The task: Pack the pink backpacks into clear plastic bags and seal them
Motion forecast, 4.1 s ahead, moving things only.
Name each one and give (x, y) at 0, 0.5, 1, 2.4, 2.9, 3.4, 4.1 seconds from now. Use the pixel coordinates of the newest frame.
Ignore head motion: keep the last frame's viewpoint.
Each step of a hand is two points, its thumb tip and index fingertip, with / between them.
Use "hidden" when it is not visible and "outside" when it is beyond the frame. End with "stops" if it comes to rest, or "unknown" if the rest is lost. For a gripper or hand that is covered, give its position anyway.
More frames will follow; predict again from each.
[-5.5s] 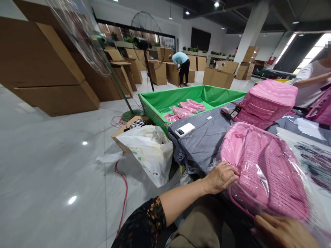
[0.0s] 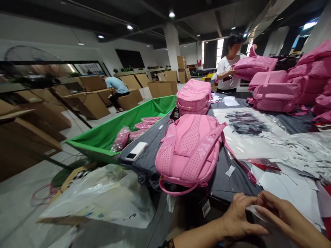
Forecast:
small translucent plastic sleeve: (261, 214) (243, 200) (229, 190) (206, 205) (198, 217) (203, 205) (198, 207)
black hang tag: (205, 207) (214, 223) (208, 224) hidden (200, 214) (205, 209) (202, 212)
left hand: (276, 240)/(262, 205) (224, 222)/(215, 209) (209, 222)/(210, 215) unknown

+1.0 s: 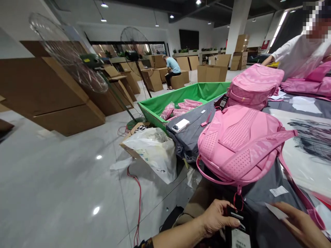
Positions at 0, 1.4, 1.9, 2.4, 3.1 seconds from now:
small translucent plastic sleeve: (277, 214) (245, 209) (232, 215) (239, 207) (237, 206)
black hang tag: (239, 227) hidden (232, 213) (237, 211) (237, 213)
right hand: (271, 215)/(264, 208) (253, 193)/(250, 185) (241, 202)/(234, 192) (240, 191)/(243, 189) (240, 195)/(238, 194)

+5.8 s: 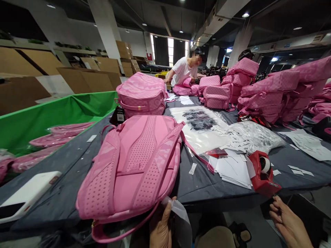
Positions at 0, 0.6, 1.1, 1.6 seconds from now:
small translucent plastic sleeve: (179, 220) (173, 227) (172, 224) (171, 217)
left hand: (170, 202)/(168, 198) (170, 204)/(172, 200) (161, 206)/(166, 197) (162, 203)/(166, 195)
right hand: (266, 190)/(271, 199) (168, 205)/(173, 205) (169, 197)/(174, 197) (169, 199)/(173, 196)

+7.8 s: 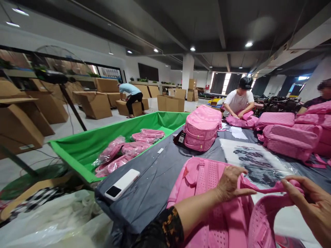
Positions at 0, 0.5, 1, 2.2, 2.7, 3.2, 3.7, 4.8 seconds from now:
pink backpack with mesh straps: (215, 203) outside (216, 226) (215, 224) (212, 204) (213, 205) (217, 215) (220, 232)
left hand: (258, 192)/(254, 173) (247, 191)/(250, 196) outside (204, 172)/(202, 170) (221, 193)/(213, 174) (217, 180)/(210, 169) (231, 243)/(228, 240) (217, 240)/(219, 214)
right hand: (279, 179)/(279, 181) (273, 170)/(270, 168) (222, 172)/(224, 163) (222, 177)/(220, 177) (225, 169)/(220, 163) (224, 169)/(221, 166) (208, 203)/(204, 194) outside

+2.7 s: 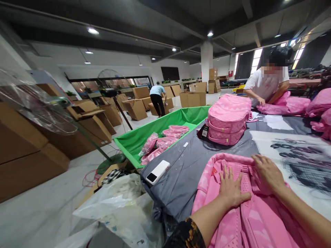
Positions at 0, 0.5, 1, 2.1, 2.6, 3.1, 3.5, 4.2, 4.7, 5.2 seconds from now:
pink backpack with mesh straps: (243, 207) (244, 207) (250, 221) (255, 242) (262, 234) (257, 213) outside stops
large clear plastic bag: (300, 165) (300, 165) (300, 165) (300, 165) (300, 165) outside outside (319, 221) outside outside
left hand: (254, 194)/(242, 172) (248, 179)/(239, 166) outside (252, 245)/(253, 217) (265, 233)/(255, 198) (262, 233)/(253, 198) (277, 220)/(270, 209) (232, 187)/(237, 176) (242, 201)/(245, 196) (238, 234)/(247, 236)
right hand: (258, 167)/(251, 159) (257, 167)/(252, 163) (238, 202)/(232, 192) outside (268, 184)/(263, 184) (327, 193)/(329, 209) (297, 181)/(298, 192) (239, 192)/(246, 190) (300, 235)/(300, 227) outside

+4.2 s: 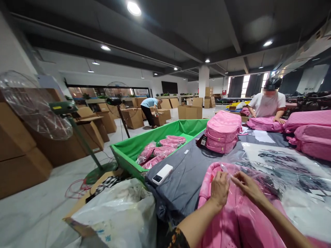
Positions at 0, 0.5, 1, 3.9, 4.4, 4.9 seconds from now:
pink backpack with mesh straps: (235, 210) (235, 210) (235, 210) hidden (237, 214) (233, 186)
large clear plastic bag: (269, 179) (272, 195) (276, 207) hidden (237, 218) (235, 205)
left hand: (227, 182)/(230, 174) (234, 187)/(236, 185) (231, 204)/(237, 207) unknown
right hand: (232, 181)/(237, 183) (270, 206)/(273, 205) (284, 227)/(286, 228) unknown

